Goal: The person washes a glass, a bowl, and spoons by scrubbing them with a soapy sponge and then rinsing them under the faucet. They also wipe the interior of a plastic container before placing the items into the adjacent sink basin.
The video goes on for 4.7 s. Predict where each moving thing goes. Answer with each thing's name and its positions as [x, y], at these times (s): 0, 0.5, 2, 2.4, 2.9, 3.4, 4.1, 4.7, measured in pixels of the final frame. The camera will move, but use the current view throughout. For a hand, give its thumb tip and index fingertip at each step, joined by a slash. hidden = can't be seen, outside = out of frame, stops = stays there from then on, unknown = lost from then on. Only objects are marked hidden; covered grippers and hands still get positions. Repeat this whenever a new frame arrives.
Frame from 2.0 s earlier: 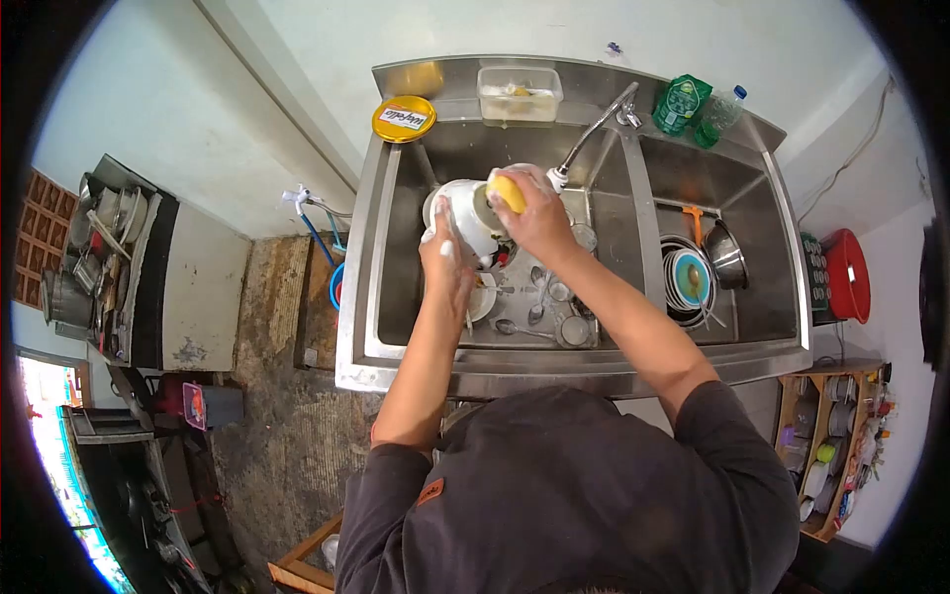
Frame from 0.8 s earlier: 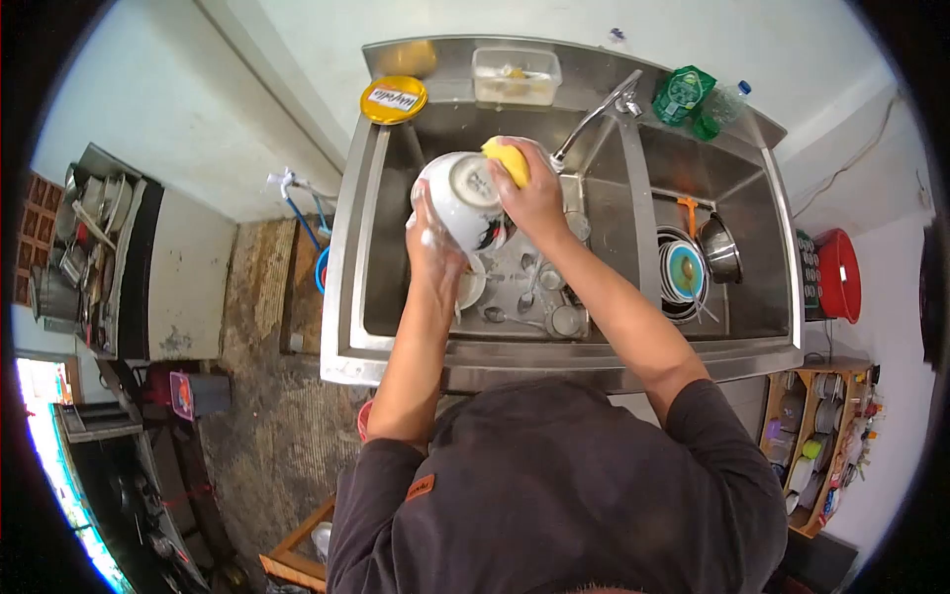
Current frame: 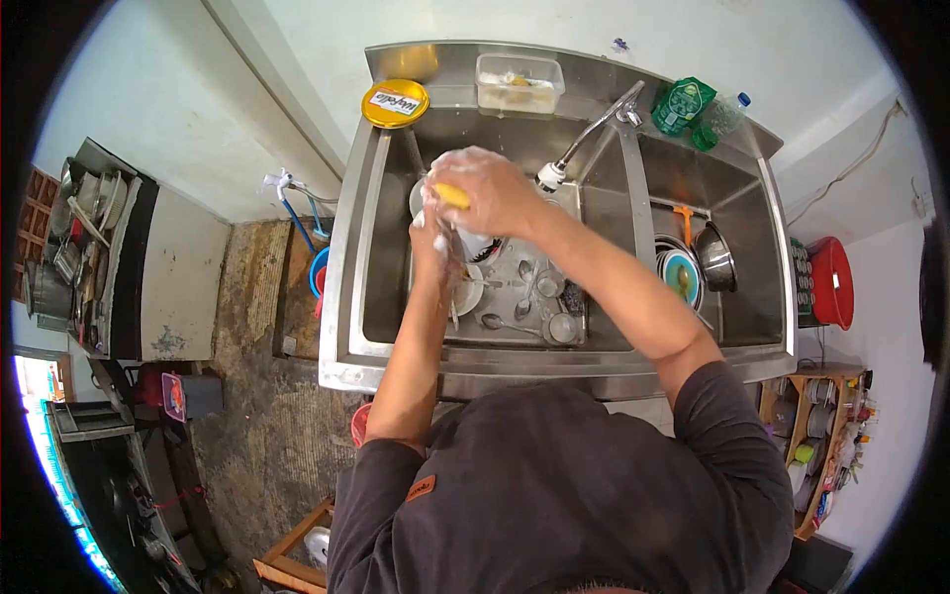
yellow sponge: [451, 195] [490, 152] [512, 192] [522, 167] [480, 191] [526, 175] [485, 204] [502, 230]
white bowl with printed pattern: [468, 226] [478, 215] [459, 210] [468, 213] [487, 238] [464, 214] [459, 223] [441, 212]
left hand: [428, 191]/[448, 190] [428, 191]/[453, 188] [404, 200]/[438, 182] [412, 193]/[443, 185] [443, 208]/[472, 205] [411, 197]/[438, 192] [430, 199]/[457, 197] [388, 207]/[414, 190]
right hand: [446, 189]/[444, 169] [481, 165]/[483, 152] [495, 209]/[509, 178] [509, 176]/[519, 152] [465, 210]/[468, 185] [512, 179]/[513, 167] [475, 210]/[482, 177] [491, 227]/[516, 191]

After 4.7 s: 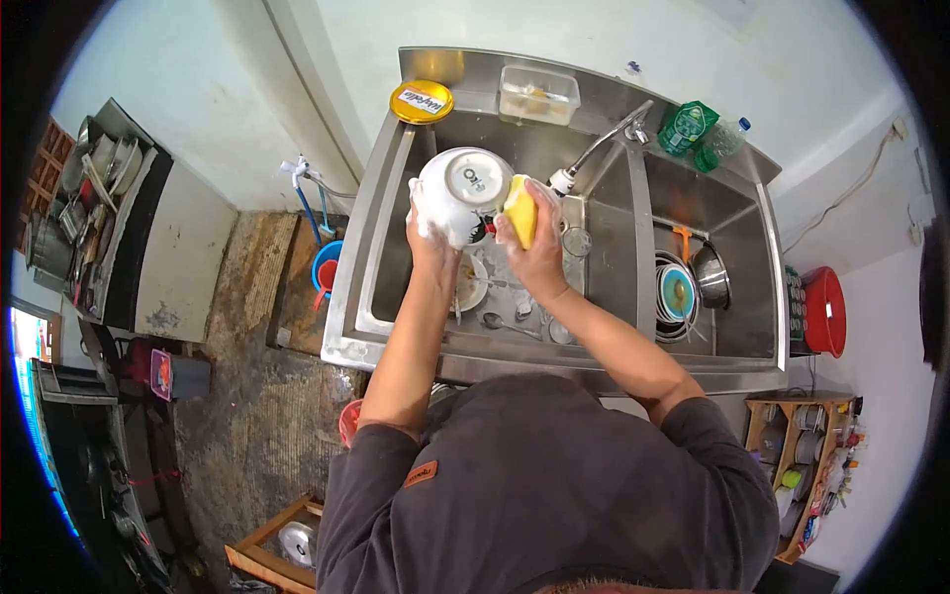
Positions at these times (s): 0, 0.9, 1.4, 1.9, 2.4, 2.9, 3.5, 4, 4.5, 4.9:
yellow sponge: [521, 211] [570, 227] [517, 254] [509, 237] [493, 234] [546, 236] [559, 281] stops
white bowl with printed pattern: [465, 195] [540, 225] [513, 211] [504, 227] [507, 219] [477, 207] [450, 196] stops
left hand: [416, 184]/[441, 173] [509, 207]/[521, 211] [482, 208]/[487, 210] [477, 227]/[473, 220] [474, 210]/[472, 209] [449, 206]/[449, 211] [435, 203]/[438, 208] [436, 212]/[440, 213] [471, 272]/[457, 274] [480, 279]/[466, 288]
right hand: [511, 207]/[536, 177] [542, 233]/[542, 214] [514, 277]/[505, 239] [506, 256]/[509, 217] [493, 241]/[493, 210] [540, 251]/[550, 231] [553, 288]/[567, 274] stops

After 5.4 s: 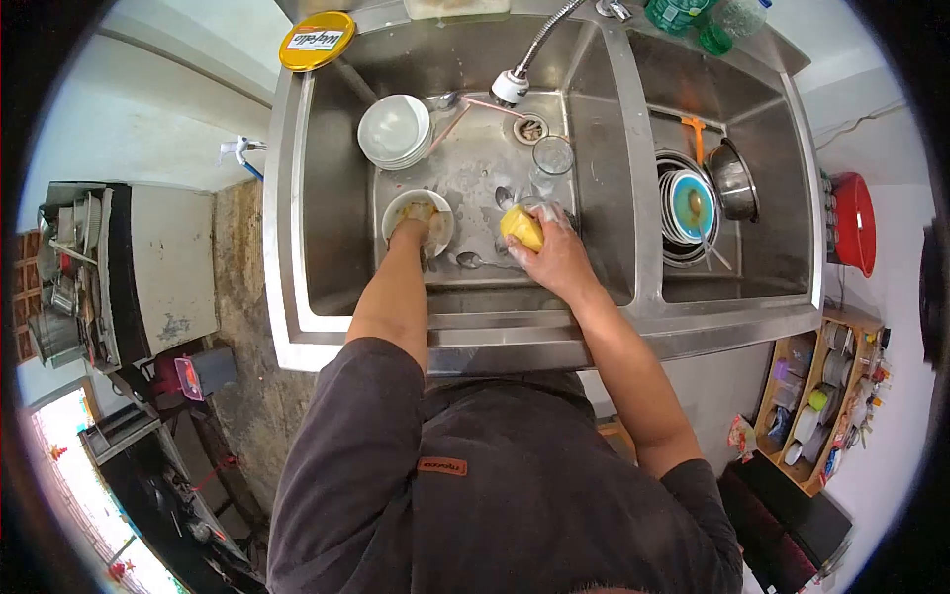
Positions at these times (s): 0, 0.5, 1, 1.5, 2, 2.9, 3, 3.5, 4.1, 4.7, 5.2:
yellow sponge: [521, 227] [521, 233] [517, 242] [494, 26] outside [427, 162] [425, 201] [457, 179] [456, 158] [457, 160] [461, 125]
pair of metal spoons: hidden [408, 216] [401, 212] [403, 190] [374, 173] [400, 192] [406, 221] [439, 218] [431, 184] [427, 177] [424, 167]
left hand: [427, 232]/[418, 237] [404, 234]/[402, 239] [396, 229]/[392, 219] [412, 211]/[408, 215] [388, 209]/[383, 202] [427, 203]/[426, 210] [433, 208]/[431, 213] [449, 211]/[449, 221] [447, 188]/[445, 195] [445, 191]/[447, 197] [434, 190]/[441, 194]
right hand: [513, 239]/[532, 216] [512, 246]/[530, 220] [507, 255]/[529, 225] [490, 23]/[513, 4] outside [441, 192]/[415, 170] [450, 202]/[423, 183] [476, 188]/[443, 171] [482, 171]/[457, 142] [469, 190]/[440, 158] [475, 152]/[459, 122]

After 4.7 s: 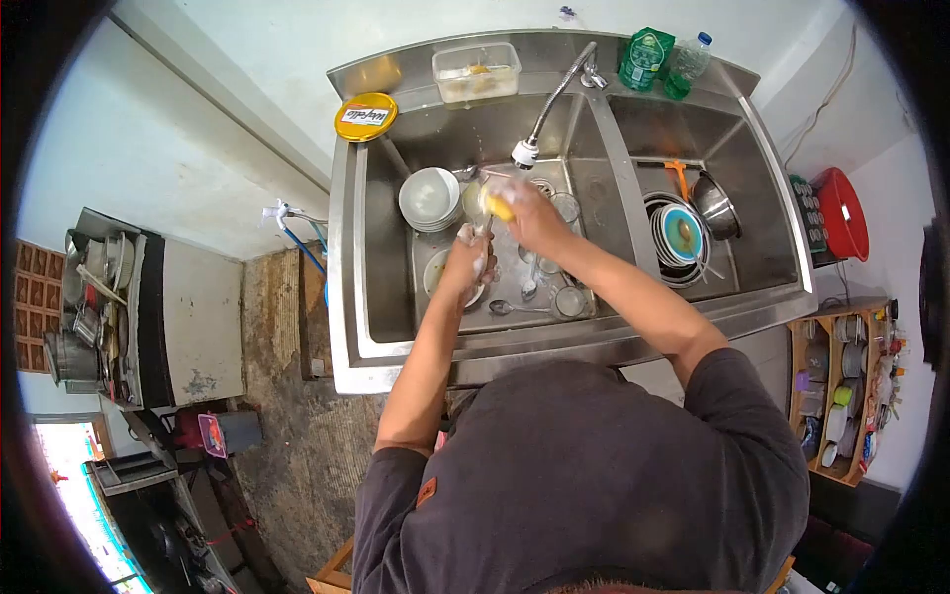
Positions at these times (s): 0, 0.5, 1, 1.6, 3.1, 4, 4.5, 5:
yellow sponge: [497, 205] [499, 179] [490, 198] [501, 205] [502, 221] [470, 220] [501, 221] [492, 208]
pair of metal spoons: [481, 214] [479, 206] [503, 195] [512, 200] [484, 202] [453, 196] [453, 208] [456, 190]
left hand: [489, 230]/[490, 235] [482, 229]/[486, 232] [497, 223]/[501, 237] [498, 220]/[510, 239] [474, 186]/[475, 185] [435, 173]/[439, 176] [437, 182]/[441, 184] [464, 192]/[469, 193]
right hand: [507, 227]/[486, 204] [509, 199]/[498, 177] [492, 197]/[492, 187] [494, 203]/[493, 197] [484, 242]/[486, 221] [491, 241]/[470, 209] [497, 241]/[489, 213] [480, 230]/[490, 210]

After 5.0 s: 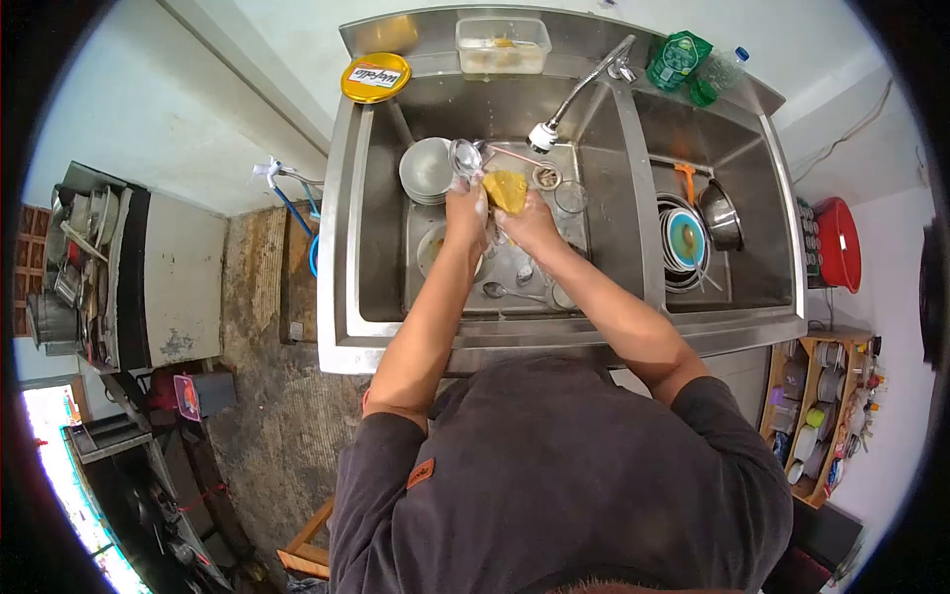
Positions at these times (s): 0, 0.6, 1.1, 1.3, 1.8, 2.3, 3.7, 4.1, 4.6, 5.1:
yellow sponge: [505, 190] [493, 191] [528, 177] [569, 161] [600, 200] [598, 195] [596, 195] [577, 207] [560, 203] [539, 232]
pair of metal spoons: [469, 166] [488, 225] [510, 190] [504, 191] [516, 252] [558, 282] hidden hidden hidden hidden
metal spoon: [525, 269] [525, 269] [525, 269] [525, 269] [525, 269] [525, 269] [511, 250] [547, 206] [529, 227] [526, 254]
left hand: [477, 170]/[482, 171] [501, 203]/[506, 203] [506, 206]/[518, 213] [505, 209]/[510, 216] [503, 276]/[507, 272] [555, 296]/[545, 303] [518, 241]/[507, 238] [537, 199]/[535, 200] [511, 245]/[512, 254] [533, 249]/[537, 255]
right hand: [490, 212]/[501, 192] [521, 187]/[504, 159] [531, 178]/[523, 171] [570, 168]/[562, 159] [597, 210]/[610, 191] [596, 206]/[608, 187] [593, 206]/[607, 189] [567, 213]/[568, 202] [549, 214]/[549, 200] [567, 233]/[553, 209]

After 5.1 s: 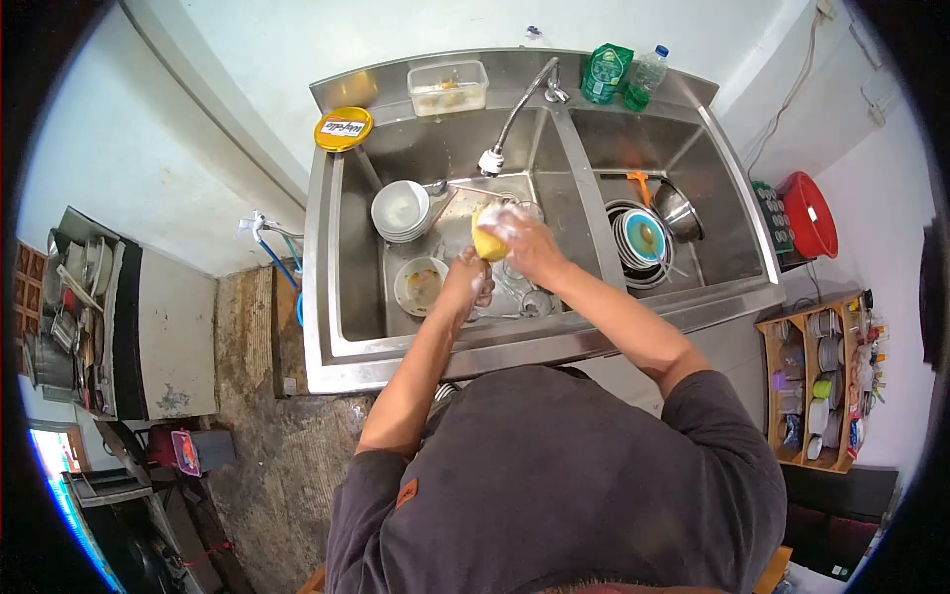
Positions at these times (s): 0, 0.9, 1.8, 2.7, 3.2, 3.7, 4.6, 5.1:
yellow sponge: [488, 235] [507, 204] [574, 227] [583, 220] [589, 221] [573, 223] [467, 205] [468, 226]
metal spoon: [481, 257] [503, 221] [534, 299] hidden hidden hidden hidden hidden
metal spoon: hidden hidden hidden hidden hidden [464, 227] [462, 246] [463, 251]
left hand: [486, 252]/[491, 258] [499, 240]/[503, 257] [540, 301]/[524, 315] [493, 314]/[491, 312] [479, 319]/[477, 310] [479, 241]/[467, 246] [462, 265]/[469, 274] [468, 245]/[476, 253]
right hand: [513, 232]/[497, 213] [500, 203]/[503, 196] [571, 234]/[582, 216] [577, 233]/[592, 207] [581, 238]/[593, 209] [566, 240]/[581, 212] [464, 217]/[465, 204] [490, 217]/[472, 193]

